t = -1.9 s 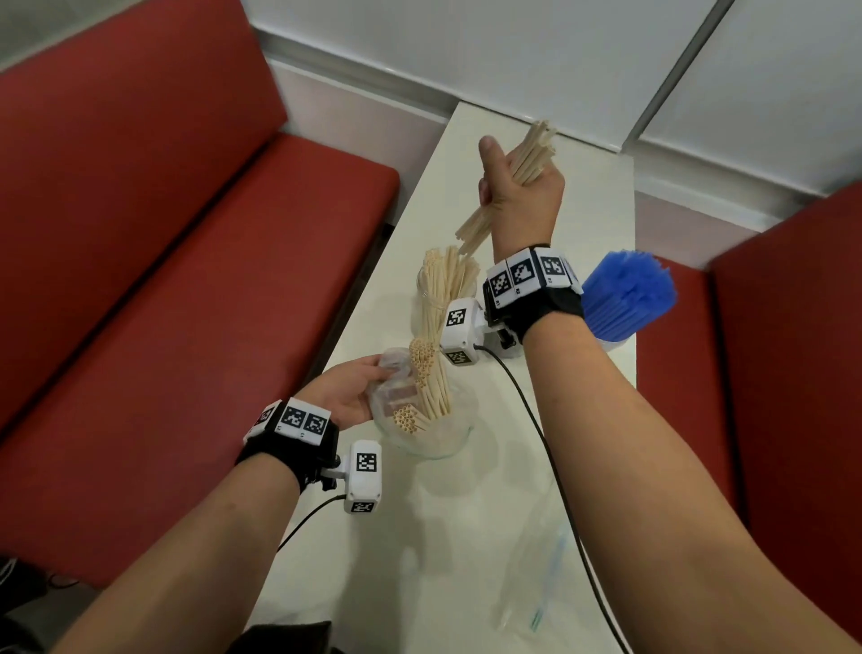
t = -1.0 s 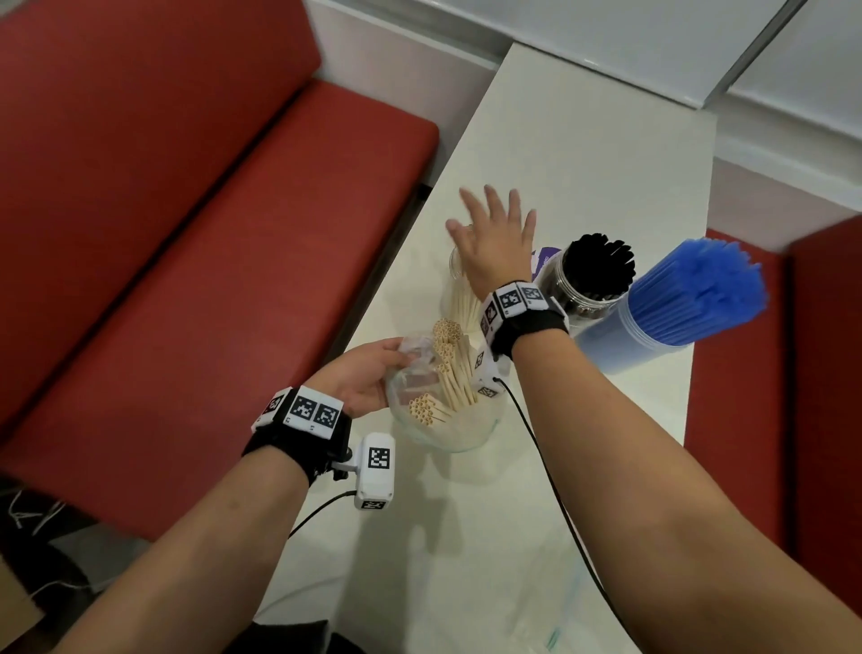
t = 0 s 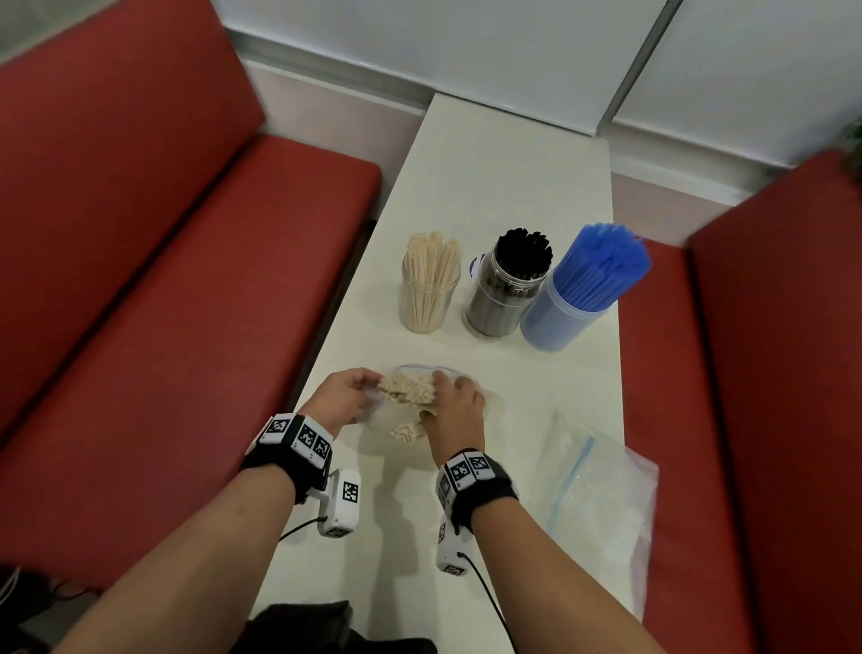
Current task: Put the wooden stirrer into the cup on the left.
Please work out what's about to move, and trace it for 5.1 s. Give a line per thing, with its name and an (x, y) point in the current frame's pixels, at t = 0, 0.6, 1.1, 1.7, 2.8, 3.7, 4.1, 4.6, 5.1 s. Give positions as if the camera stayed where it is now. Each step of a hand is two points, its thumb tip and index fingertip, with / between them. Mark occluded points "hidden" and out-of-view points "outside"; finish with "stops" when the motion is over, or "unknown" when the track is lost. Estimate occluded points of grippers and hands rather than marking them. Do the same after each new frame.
clear plastic bag of wooden stirrers: (415, 406) (412, 426) (410, 423) (411, 430) (412, 423) (425, 415) stops
bunch of wooden stirrers: hidden hidden hidden hidden (421, 385) (461, 312) (453, 320) (444, 292) (429, 275)
left hand: (363, 409)/(384, 391) (358, 426)/(377, 405) (352, 428)/(360, 406) (365, 441)/(372, 425) (358, 425)/(362, 403) (420, 324)/(456, 336) (424, 294)/(452, 340) (504, 232)/(448, 279) (482, 237)/(426, 270)
right hand: (430, 411)/(439, 372) (417, 426)/(406, 415) (429, 416)/(417, 402) (416, 426)/(409, 414) (433, 398)/(415, 376) (447, 273)/(462, 278) (411, 308)/(425, 336) (417, 376)/(416, 356) (440, 354)/(419, 327)

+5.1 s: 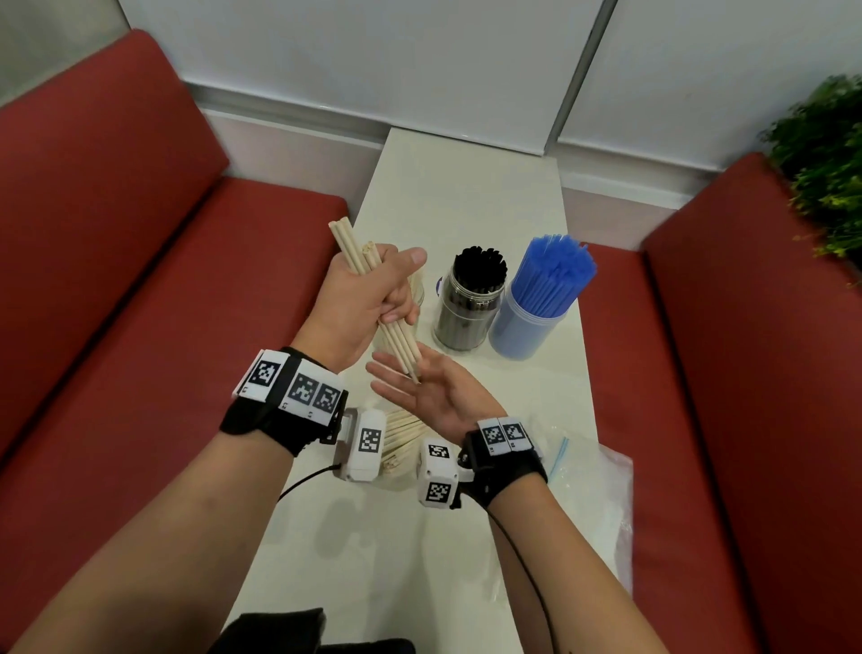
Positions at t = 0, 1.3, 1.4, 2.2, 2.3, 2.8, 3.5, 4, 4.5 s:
bunch of wooden stirrers: (379, 297) (414, 316) (407, 315) (369, 259) (378, 267) hidden hidden hidden hidden
bunch of wooden stirrers: hidden hidden hidden hidden hidden hidden (425, 358) (448, 346) (454, 392)
left hand: (424, 258)/(376, 293) (462, 303)/(439, 333) (454, 314)/(431, 343) (393, 265)/(386, 270) (397, 269)/(392, 276) (419, 274)/(394, 266) (362, 327)/(376, 341) (432, 374)/(451, 393) (450, 410)/(465, 424)
right hand: (402, 370)/(382, 348) (411, 334)/(399, 360) (421, 323)/(395, 345) (403, 438)/(386, 417) (403, 435)/(389, 418) (399, 420)/(392, 419) (420, 332)/(415, 332) (427, 318)/(437, 311) (415, 330)/(453, 358)

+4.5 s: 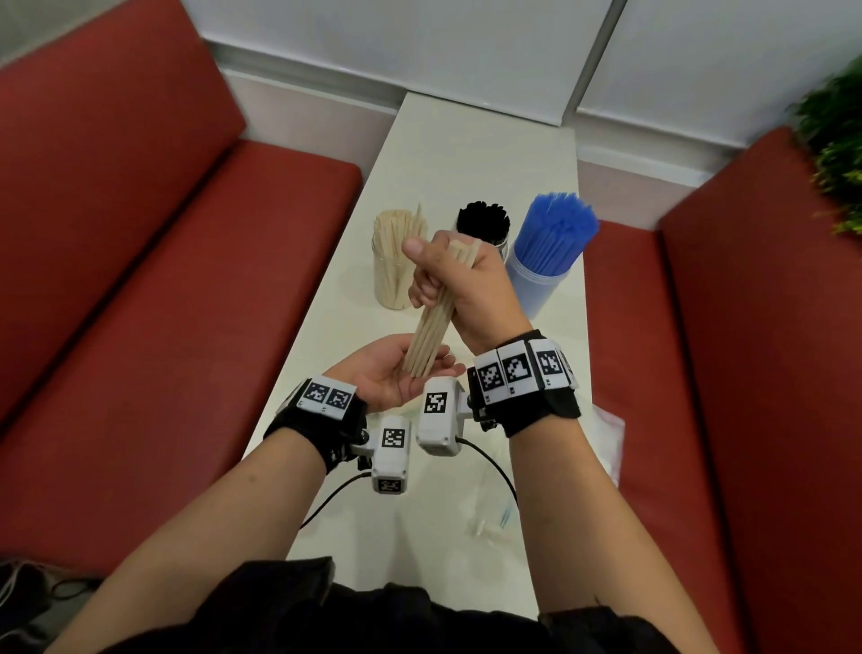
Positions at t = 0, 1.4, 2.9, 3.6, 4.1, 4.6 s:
bunch of wooden stirrers: (440, 309) (378, 227) hidden hidden hidden hidden
bunch of wooden stirrers: hidden hidden hidden (420, 262) (414, 279) (423, 279)
left hand: (442, 345)/(455, 357) (421, 203)/(388, 234) (408, 189)/(375, 193) (367, 295)/(384, 327) (414, 311)/(418, 326) (413, 323)/(406, 334)
right hand: (406, 248)/(440, 275) (382, 311)/(381, 284) (397, 369)/(393, 374) (420, 247)/(412, 242) (386, 237)/(404, 254) (395, 236)/(411, 272)

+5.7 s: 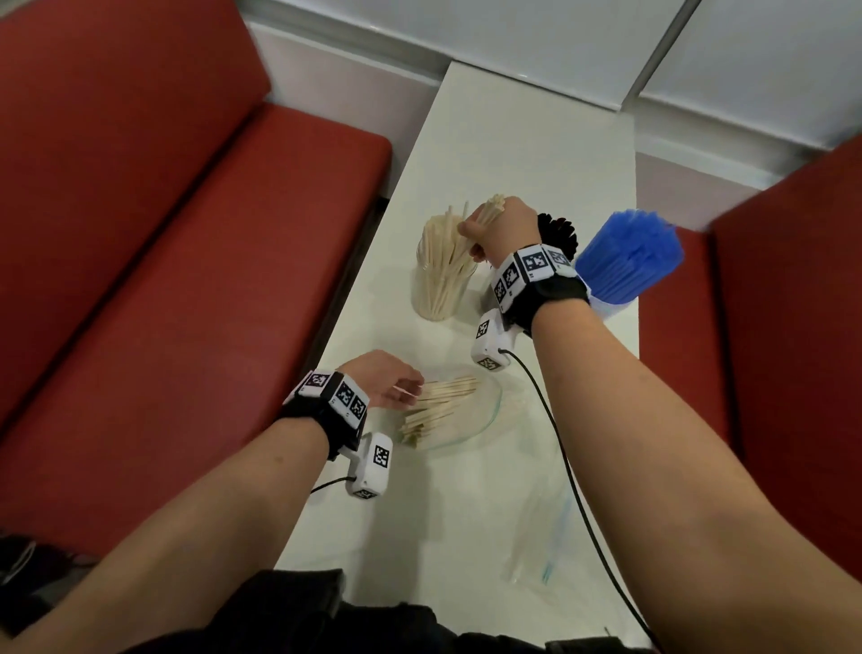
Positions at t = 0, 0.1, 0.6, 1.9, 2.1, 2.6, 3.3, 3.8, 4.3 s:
bunch of wooden stirrers: hidden hidden hidden (458, 347) (473, 341) (574, 288) (508, 330) (502, 261) (484, 232)
left hand: (420, 380)/(422, 387) (422, 384)/(425, 385) (437, 416)/(439, 393) (509, 324)/(462, 330) (554, 283)/(534, 319) (507, 326)/(531, 344) (480, 356)/(476, 378) (429, 351)/(444, 375) (441, 402)/(444, 385)
right hand: (465, 225)/(476, 231) (456, 236)/(467, 244) (438, 237)/(463, 189) (438, 355)/(447, 375) (439, 332)/(450, 350) (517, 248)/(557, 295) (471, 305)/(484, 333) (495, 249)/(499, 254) (481, 221)/(481, 227)

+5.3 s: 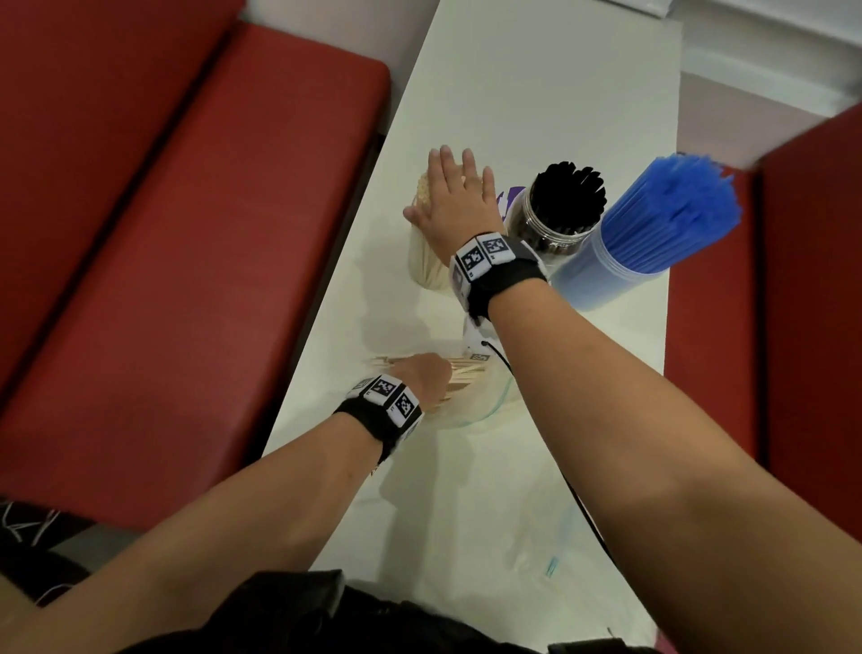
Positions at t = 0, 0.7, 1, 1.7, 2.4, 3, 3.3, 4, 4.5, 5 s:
bunch of wooden stirrers: hidden hidden (451, 377) (505, 365) (651, 307) (560, 347) (530, 378) (467, 308) (487, 182) hidden
left hand: (433, 381)/(431, 382) (430, 372)/(419, 367) (424, 368)/(417, 367) (664, 329)/(589, 361) (521, 329)/(561, 367) (520, 359)/(515, 391) (521, 358)/(498, 381) (437, 329)/(440, 341) (441, 364)/(442, 369) (446, 396)/(449, 359)
right hand: (412, 203)/(440, 153) (472, 221)/(444, 182) (431, 397)/(430, 370) (454, 343)/(472, 353) (518, 276)/(583, 359) (472, 306)/(530, 372) (488, 273)/(526, 297) (476, 278)/(484, 277) (512, 142)/(505, 149) (446, 195)/(443, 150)

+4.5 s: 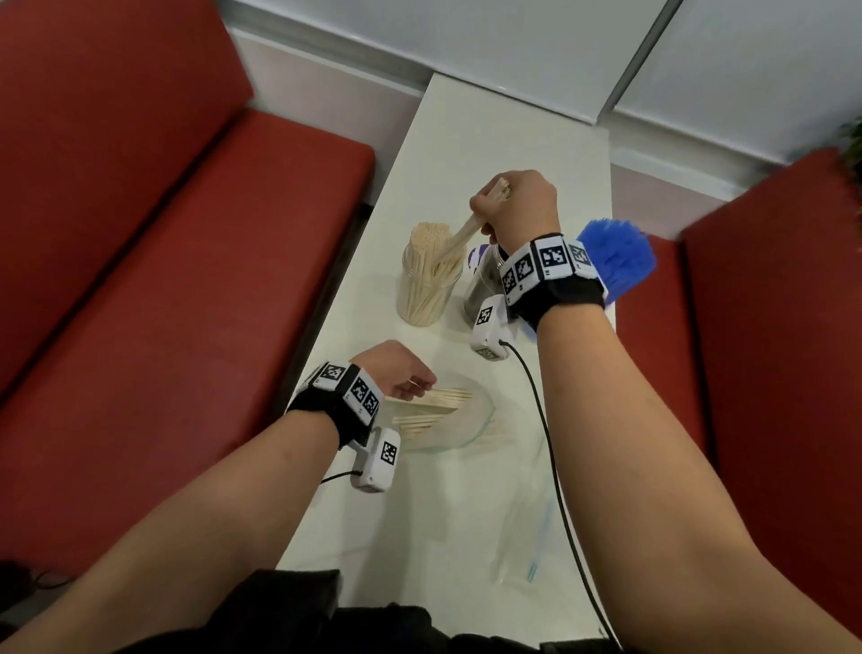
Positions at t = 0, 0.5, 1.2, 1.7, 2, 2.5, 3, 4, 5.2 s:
bunch of wooden stirrers: hidden hidden hidden (423, 414) (435, 399) (463, 323) (541, 319) (484, 353) (452, 243)
left hand: (429, 379)/(430, 385) (432, 414)/(433, 384) (417, 393)/(420, 395) (408, 409)/(410, 406) (431, 405)/(425, 394) (498, 262)/(517, 299) (481, 351)/(505, 379) (463, 340)/(478, 370) (431, 408)/(433, 399)
right hand: (486, 201)/(480, 206) (433, 242)/(430, 209) (411, 234)/(430, 202) (431, 421)/(418, 406) (428, 407)/(427, 396) (426, 335)/(430, 355) (513, 234)/(549, 301) (483, 256)/(503, 312) (448, 230)/(449, 236)

